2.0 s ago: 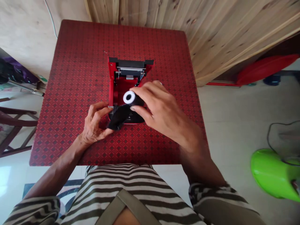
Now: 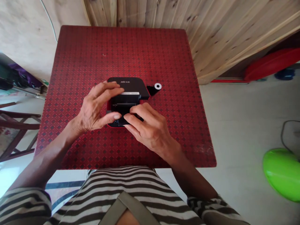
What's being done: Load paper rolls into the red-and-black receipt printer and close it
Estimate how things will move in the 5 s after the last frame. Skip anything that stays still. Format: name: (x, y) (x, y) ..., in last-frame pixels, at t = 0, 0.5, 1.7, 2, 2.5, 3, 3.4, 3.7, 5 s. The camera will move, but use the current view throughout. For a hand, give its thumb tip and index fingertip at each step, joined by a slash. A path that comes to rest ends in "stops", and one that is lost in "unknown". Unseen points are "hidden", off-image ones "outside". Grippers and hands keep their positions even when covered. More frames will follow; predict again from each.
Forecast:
black paper roll with white core: (123, 102) (123, 102) (123, 102) (123, 102) (123, 102) (123, 102) (120, 100) (121, 100) (136, 140)
left hand: (120, 118)/(124, 90) (121, 134)/(124, 106) (117, 127)/(111, 113) (117, 127)/(111, 114) (117, 128)/(110, 113) (117, 127)/(110, 114) (116, 128)/(110, 114) stops
right hand: (127, 120)/(125, 122) (131, 120)/(127, 123) (145, 110)/(137, 110) (144, 110)/(137, 111) (145, 110)/(137, 110) (146, 109)/(140, 108) (120, 98)/(119, 103) (121, 102)/(121, 104) (158, 97)/(167, 85)

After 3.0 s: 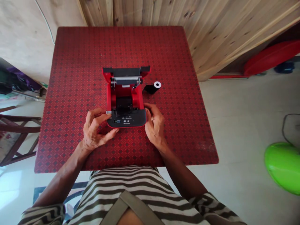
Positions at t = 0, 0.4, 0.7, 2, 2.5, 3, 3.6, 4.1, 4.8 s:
black paper roll with white core: (124, 103) (120, 100) (121, 100) (137, 140) stops
black paper roll with white core: (156, 86) (156, 86) (156, 86) (156, 86) (186, 90) (122, 101) stops
right hand: (147, 109)/(140, 108) (120, 98)/(118, 103) (120, 102)/(121, 104) (157, 96)/(166, 83) (184, 95)/(178, 85) (128, 102)/(122, 103) (125, 99)/(122, 101) (121, 113)/(118, 113) (133, 119)/(124, 119)

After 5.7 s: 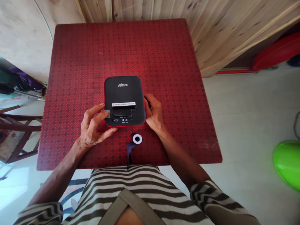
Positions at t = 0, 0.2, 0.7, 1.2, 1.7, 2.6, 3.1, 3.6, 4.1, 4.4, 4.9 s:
black paper roll with white core: (136, 139) (136, 139) (136, 139) (136, 139) (136, 139) (136, 139) (136, 139) (136, 139) (136, 139) (137, 140) (121, 98)
black paper roll with white core: (121, 99) (121, 99) (121, 99) (121, 99) (121, 99) (119, 96) (138, 85) (158, 80) stops
right hand: (143, 96)/(136, 99) (141, 98)/(135, 101) (140, 100)/(136, 103) (140, 100)/(135, 100) (135, 94)/(131, 93) (122, 93)/(118, 96) (136, 91)/(135, 86) (152, 86)/(157, 81) (147, 133)/(147, 125) (138, 143)/(131, 137) (126, 98)/(121, 99)

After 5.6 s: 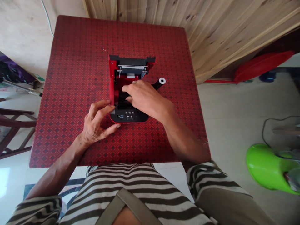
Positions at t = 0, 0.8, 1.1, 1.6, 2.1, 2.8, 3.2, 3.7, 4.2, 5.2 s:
red-and-black receipt printer: (129, 92) (129, 96) (129, 98) (128, 98) (130, 99) (129, 99) (129, 99) (130, 92) stops
black paper roll with white core: (124, 96) (129, 97) (129, 97) (129, 97) (129, 97) (129, 97) (129, 97) (129, 97) (124, 96) (150, 126)
left hand: (120, 124)/(114, 106) (127, 88)/(127, 60) (124, 129)/(130, 101) (124, 129)/(128, 102) (121, 125)/(115, 102) (118, 124)/(114, 109) (119, 124)/(113, 108) (119, 124)/(114, 108) (118, 124)/(114, 108) (117, 123)/(112, 106)
right hand: (131, 94)/(125, 97) (135, 114)/(124, 113) (134, 113)/(125, 112) (133, 113)/(126, 113) (155, 105)/(153, 99) (144, 107)/(140, 105) (145, 107)/(140, 106) (149, 96)/(145, 95) (126, 96)/(122, 95) (148, 132)/(147, 121)

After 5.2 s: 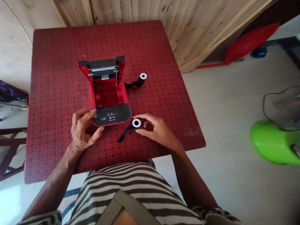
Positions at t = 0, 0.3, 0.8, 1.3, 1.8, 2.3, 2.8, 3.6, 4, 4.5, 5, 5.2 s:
red-and-black receipt printer: (108, 94) (108, 94) (108, 94) (108, 94) (108, 94) (108, 94) (108, 96) (110, 101) stops
black paper roll with white core: (142, 79) (142, 79) (186, 78) (109, 100) (110, 99) (108, 100) stops
left hand: (104, 127)/(94, 111) (104, 127)/(94, 112) (105, 127)/(95, 112) (105, 127)/(95, 113) (105, 127)/(95, 112) (102, 131)/(93, 110) (98, 81)/(88, 45) (114, 130)/(110, 104) (107, 128)/(96, 110) stops
right hand: (137, 130)/(135, 119) (145, 88)/(148, 78) (173, 92)/(153, 82) (115, 99)/(110, 102) (110, 93)/(107, 98) (113, 112)/(99, 109) (114, 113)/(110, 119) (117, 115)/(111, 118) (134, 91)/(131, 94) (125, 99)/(125, 103) stops

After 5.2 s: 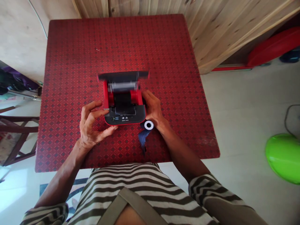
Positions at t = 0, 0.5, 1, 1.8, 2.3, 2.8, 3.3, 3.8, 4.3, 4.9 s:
red-and-black receipt printer: (124, 99) (122, 93) (122, 93) (122, 93) (122, 93) (122, 93) (122, 93) (122, 93) (122, 93) (123, 99)
black paper roll with white core: (148, 125) (148, 125) (148, 125) (148, 125) (148, 125) (157, 108) (119, 97) (119, 99) (120, 98) hidden
black paper roll with white core: (122, 99) (122, 99) (118, 96) (159, 80) stops
left hand: (117, 126)/(107, 111) (114, 126)/(108, 111) (114, 126)/(108, 111) (114, 125)/(107, 111) (115, 125)/(107, 110) (115, 126)/(107, 111) (115, 127)/(108, 112) (115, 127)/(108, 111) (109, 91)/(97, 51) (122, 133)/(122, 101)
right hand: (136, 99)/(135, 101) (125, 95)/(122, 95) (120, 96)/(116, 95) (152, 83)/(159, 79) (154, 130)/(153, 119) (150, 117)/(142, 104) (124, 95)/(119, 99) (126, 96)/(114, 99) (123, 111)/(121, 115) (127, 112)/(122, 115)

